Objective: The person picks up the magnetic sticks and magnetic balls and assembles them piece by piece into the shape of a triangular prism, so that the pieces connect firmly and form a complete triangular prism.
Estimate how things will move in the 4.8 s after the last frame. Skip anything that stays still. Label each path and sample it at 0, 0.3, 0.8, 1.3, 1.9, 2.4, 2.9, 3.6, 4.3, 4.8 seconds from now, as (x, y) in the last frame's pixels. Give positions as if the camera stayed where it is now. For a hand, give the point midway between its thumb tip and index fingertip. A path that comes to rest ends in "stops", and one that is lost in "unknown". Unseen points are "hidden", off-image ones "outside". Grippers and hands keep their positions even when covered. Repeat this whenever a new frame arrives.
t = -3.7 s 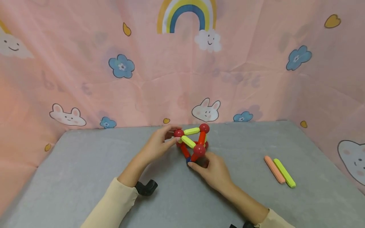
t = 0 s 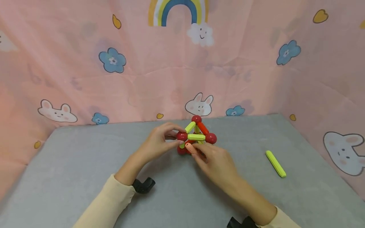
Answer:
long orange magnetic stick: (194, 151) (193, 150) (193, 148) (192, 147) (196, 146) (197, 147) (205, 145) hidden hidden hidden
right hand: (195, 150) (193, 149) (193, 147) (194, 147) (211, 142) (214, 150) (217, 144) (201, 159) (203, 159) (207, 158)

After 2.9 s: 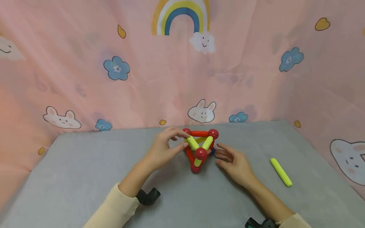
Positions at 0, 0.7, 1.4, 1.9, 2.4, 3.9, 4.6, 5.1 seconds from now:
long yellow-green magnetic stick: (281, 172) (281, 172) (281, 172) (281, 172) (281, 172) (207, 158) (192, 155) (192, 154)
right hand: (220, 151) (204, 166) (206, 167) (210, 166) (220, 161) (210, 158) (195, 159) (198, 160)

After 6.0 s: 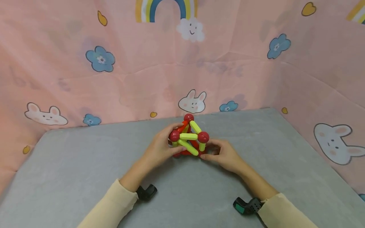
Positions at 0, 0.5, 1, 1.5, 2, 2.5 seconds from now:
magnetic stick and ball prism frame: (189, 137) (189, 138) (190, 138) (187, 139) (179, 138) (179, 139)
long yellow-green magnetic stick: (188, 147) (189, 146) (189, 146) (187, 147) (175, 143) (173, 142)
left hand: (190, 136) (191, 136) (192, 136) (187, 133) (174, 129) (176, 146)
right hand: (206, 150) (205, 151) (204, 151) (201, 154) (197, 154) (193, 137)

